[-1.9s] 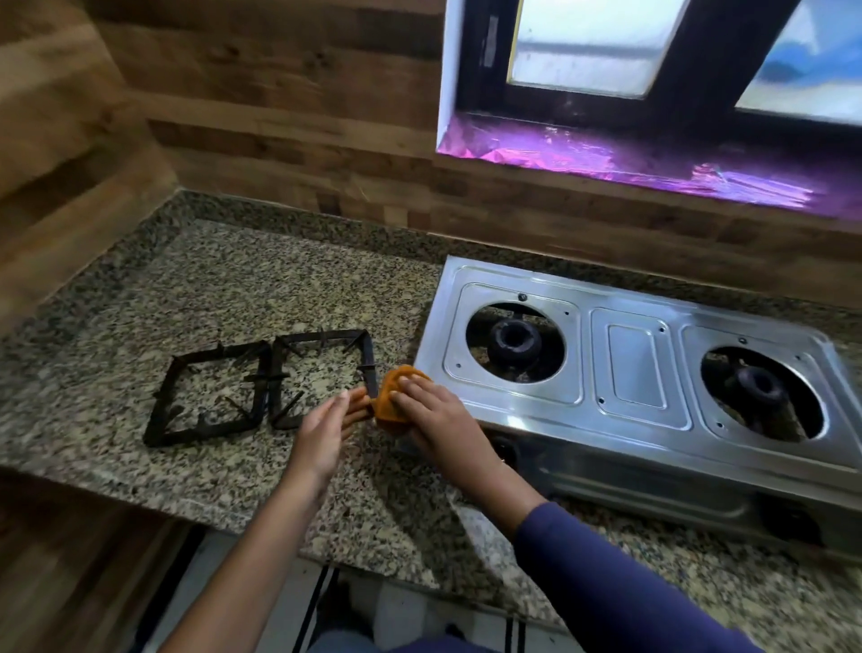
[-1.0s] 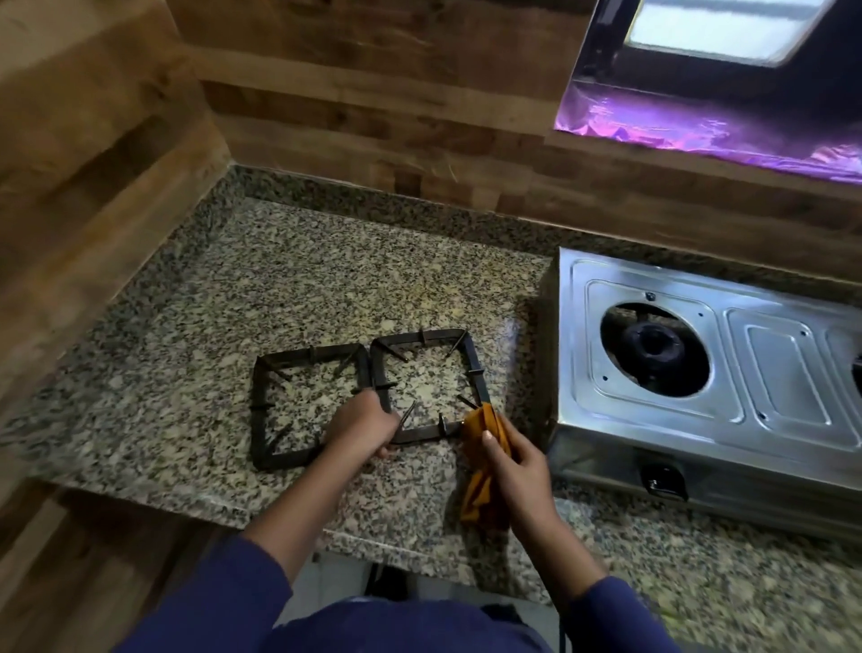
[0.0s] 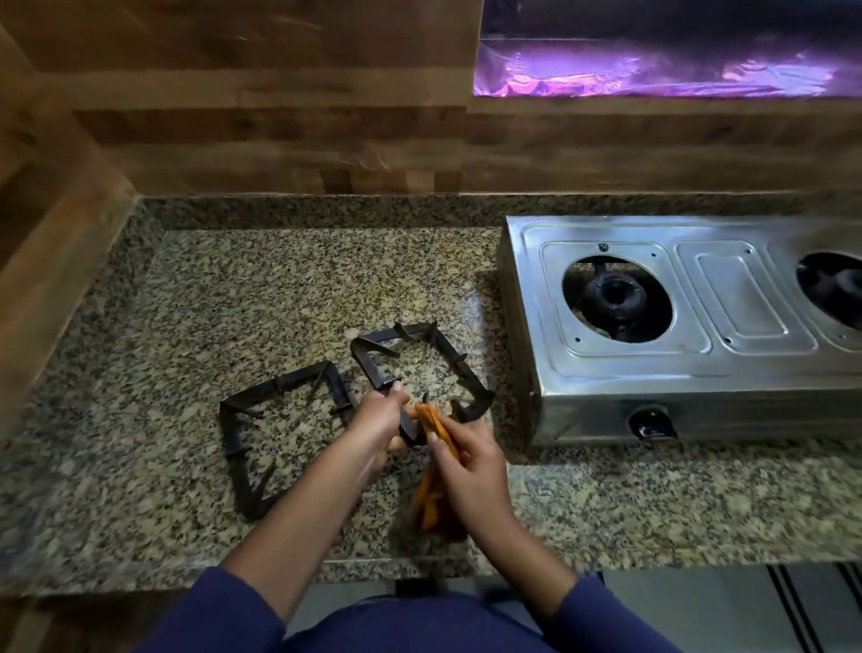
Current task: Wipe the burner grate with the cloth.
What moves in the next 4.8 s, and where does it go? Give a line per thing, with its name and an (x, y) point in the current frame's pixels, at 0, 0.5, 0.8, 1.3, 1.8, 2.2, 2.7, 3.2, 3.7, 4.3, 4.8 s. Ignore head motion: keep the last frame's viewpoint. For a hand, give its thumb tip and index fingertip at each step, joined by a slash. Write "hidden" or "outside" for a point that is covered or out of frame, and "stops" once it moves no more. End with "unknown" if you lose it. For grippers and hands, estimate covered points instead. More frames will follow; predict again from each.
orange cloth: (431, 471) (465, 427) (463, 466) (454, 405) (437, 377) (503, 311) (592, 268) (680, 297) (639, 285) (677, 265) (606, 228)
black square burner grate: (422, 381) (423, 385) (418, 387) (394, 379) (381, 330) (426, 323) (546, 304) (658, 321) (698, 329) (660, 333) (657, 353)
left hand: (400, 383)/(408, 399) (404, 390)/(413, 407) (404, 382)/(396, 407) (336, 356)/(372, 383) (287, 321)/(351, 366) (308, 314)/(371, 379) (415, 281)/(464, 367) (544, 303)/(590, 378) (644, 315)/(638, 372) (551, 306)/(565, 389) (528, 309)/(560, 394)
right hand: (434, 436)/(434, 409) (464, 435)/(458, 412) (463, 438)/(454, 418) (460, 417)/(450, 389) (443, 394)/(431, 364) (521, 335)/(501, 315) (613, 283)/(592, 257) (677, 282)/(672, 272) (641, 290)/(626, 285) (694, 217)/(694, 191) (638, 250)/(610, 232)

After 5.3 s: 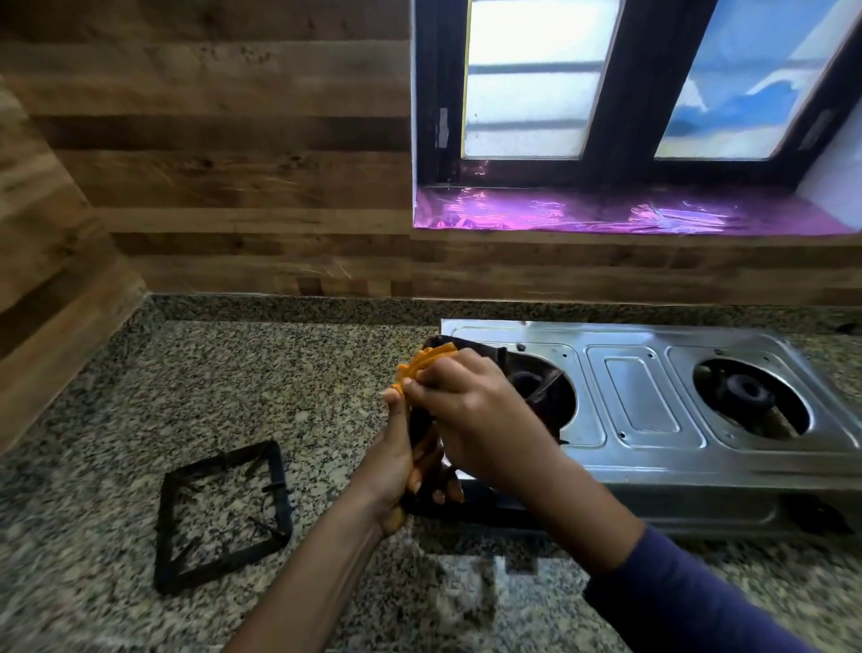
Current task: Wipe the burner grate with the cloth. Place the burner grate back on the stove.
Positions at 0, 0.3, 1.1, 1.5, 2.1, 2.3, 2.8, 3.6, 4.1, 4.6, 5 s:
orange cloth: (423, 364) (450, 401) (556, 444) (557, 400) (521, 383) (515, 352) (469, 427) (449, 406) (568, 415) outside outside
black square burner grate: (485, 431) (477, 445) (457, 405) (449, 384) (440, 408) (430, 405) (396, 380) (361, 367) (499, 389) (743, 405) (800, 432)
left hand: (396, 389)/(453, 455) (387, 401)/(420, 471) (379, 385)/(427, 417) (343, 337)/(402, 340) (397, 360)/(399, 392) (363, 364)/(380, 395) (319, 367)/(352, 388) (287, 377)/(319, 390) (428, 381)/(456, 401) (673, 401)/(699, 419) (733, 416)/(756, 436)
right hand: (437, 398)/(408, 383) (493, 420)/(444, 431) (508, 384)/(527, 405) (499, 349)/(511, 354) (465, 371)/(457, 330) (478, 326)/(496, 294) (461, 452)/(456, 435) (480, 429)/(475, 393) (576, 430)/(561, 408) outside outside

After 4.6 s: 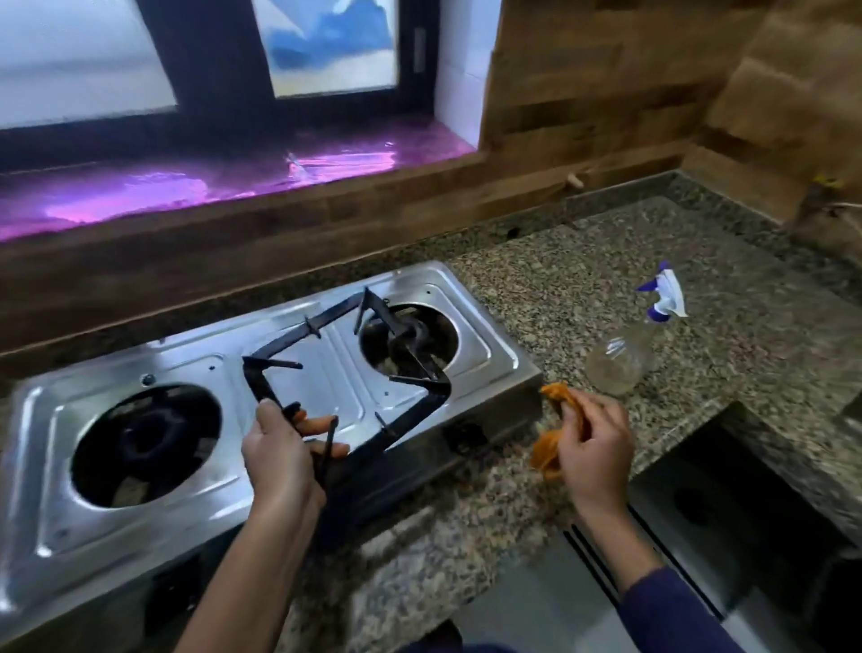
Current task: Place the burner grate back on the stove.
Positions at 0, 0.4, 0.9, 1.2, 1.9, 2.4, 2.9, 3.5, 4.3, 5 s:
orange cloth: (554, 428) (577, 430) (590, 404) stops
black square burner grate: (346, 377) (416, 377) (430, 356) (438, 333) (428, 338) (435, 340) (425, 339) (415, 329) (420, 336) (418, 336)
left hand: (267, 406)/(302, 414) (348, 390)/(376, 400) (367, 353)/(396, 369) (414, 357)/(413, 355) (350, 306)/(331, 309) (385, 361)/(374, 350) (400, 381)/(391, 384) (396, 372)/(387, 375) (397, 382)/(388, 385) (399, 382)/(388, 382)
right hand: (570, 411)/(573, 391) (567, 403)/(568, 405) (478, 368)/(473, 358) (486, 338)/(481, 334) (479, 344)/(472, 339) (473, 316)/(463, 308) (444, 307)/(430, 304) (421, 298)/(412, 293) (431, 305)/(420, 299) (437, 294)/(421, 290)

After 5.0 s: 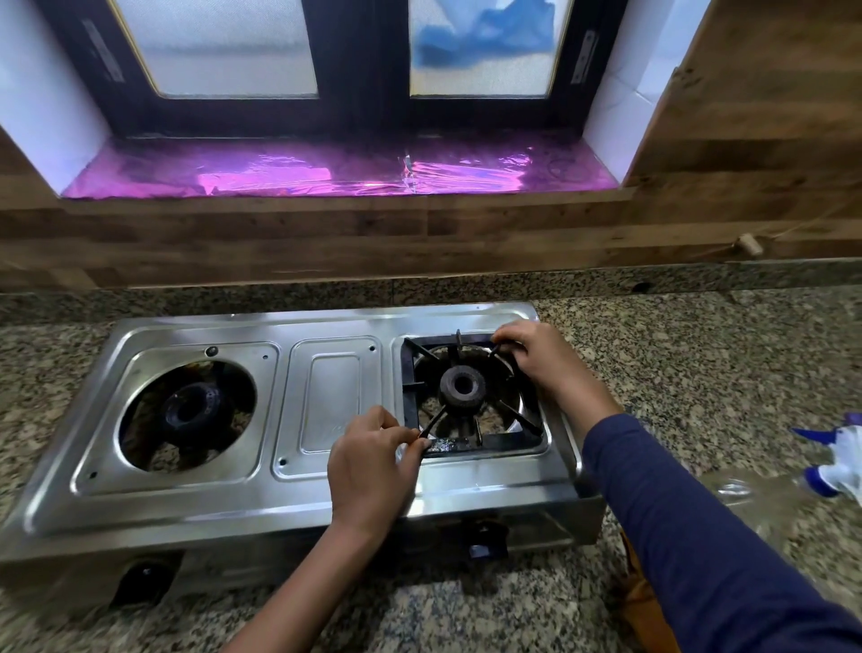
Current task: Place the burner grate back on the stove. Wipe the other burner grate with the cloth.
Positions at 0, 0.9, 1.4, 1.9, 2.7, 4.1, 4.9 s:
orange cloth: (644, 603) (650, 599) (653, 597) (216, 538) outside outside outside
left hand: (426, 443)/(415, 439) (441, 464)/(434, 425) (484, 502)/(475, 456) (83, 484)/(99, 452) outside outside outside
right hand: (511, 349)/(494, 338) (596, 449)/(591, 426) (643, 592)/(652, 572) (375, 482)/(357, 440) outside outside outside

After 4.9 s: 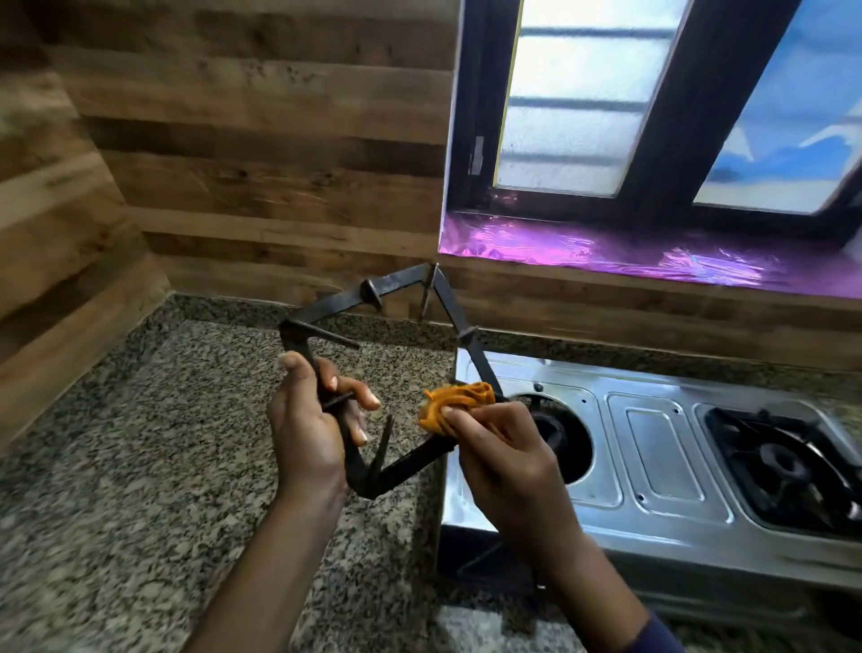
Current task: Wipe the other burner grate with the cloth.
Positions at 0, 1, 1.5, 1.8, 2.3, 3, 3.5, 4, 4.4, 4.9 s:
orange cloth: (455, 407) (480, 425) (507, 408) (522, 421) (513, 407) (517, 435) (506, 448) (438, 381) (470, 420) (479, 482)
black square burner grate: (391, 377) (379, 436) (410, 466) (427, 490) (471, 511) (466, 492) (451, 485) (448, 499) (463, 518) (481, 514)
left hand: (287, 346)/(342, 383) (282, 376)/(328, 425) (338, 389)/(365, 434) (366, 409)/(387, 449) (446, 442)/(452, 473) (410, 424)/(426, 454) (384, 409)/(401, 449) (387, 405)/(406, 449) (425, 429)/(431, 473) (428, 430)/(439, 470)
right hand: (467, 431)/(455, 406) (497, 448)/(482, 430) (492, 397)/(492, 380) (534, 379)/(530, 377) (517, 363)/(523, 347) (539, 397)/(544, 378) (505, 397)/(494, 386) (477, 433)/(436, 404) (494, 463)/(460, 441) (514, 487)/(486, 485)

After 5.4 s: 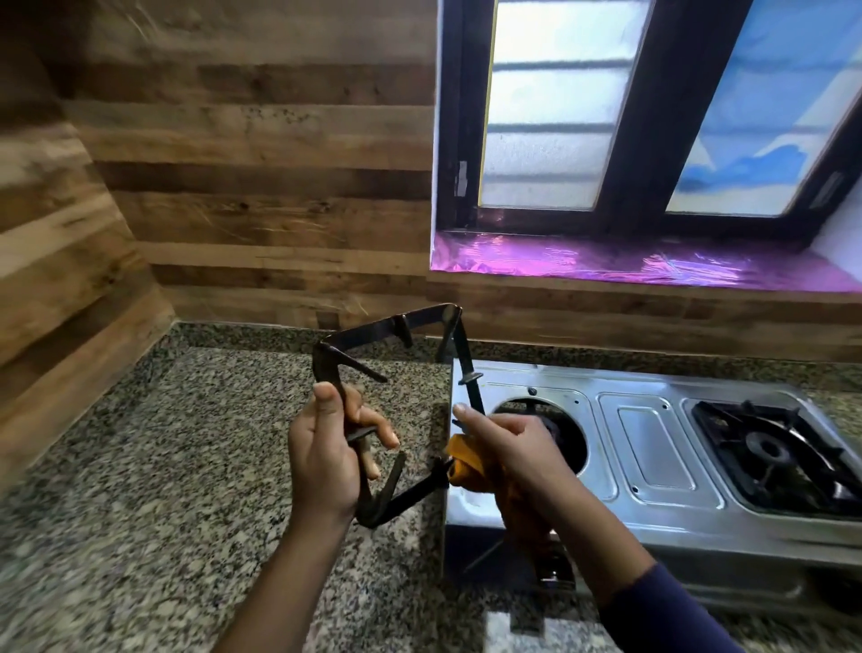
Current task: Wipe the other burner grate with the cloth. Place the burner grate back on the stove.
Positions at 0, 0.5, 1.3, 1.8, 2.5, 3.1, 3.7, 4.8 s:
orange cloth: (482, 474) (470, 379) (463, 370) (363, 482) (431, 406) (461, 419) outside outside
black square burner grate: (397, 411) (390, 370) (361, 390) (335, 352) (346, 363) (408, 386) (655, 473) (630, 488)
left hand: (326, 381)/(361, 413) (287, 391)/(320, 381) (279, 386)/(314, 405) (263, 380)/(302, 382) (267, 378)/(306, 390) (327, 375)/(361, 397) (578, 429)/(599, 457) (553, 445)/(574, 476)
right hand: (457, 412)/(466, 449) (461, 335)/(483, 341) (465, 354)/(472, 330) (388, 518)/(365, 473) (462, 425)/(454, 382) (482, 439)/(463, 413) outside (709, 518)/(704, 491)

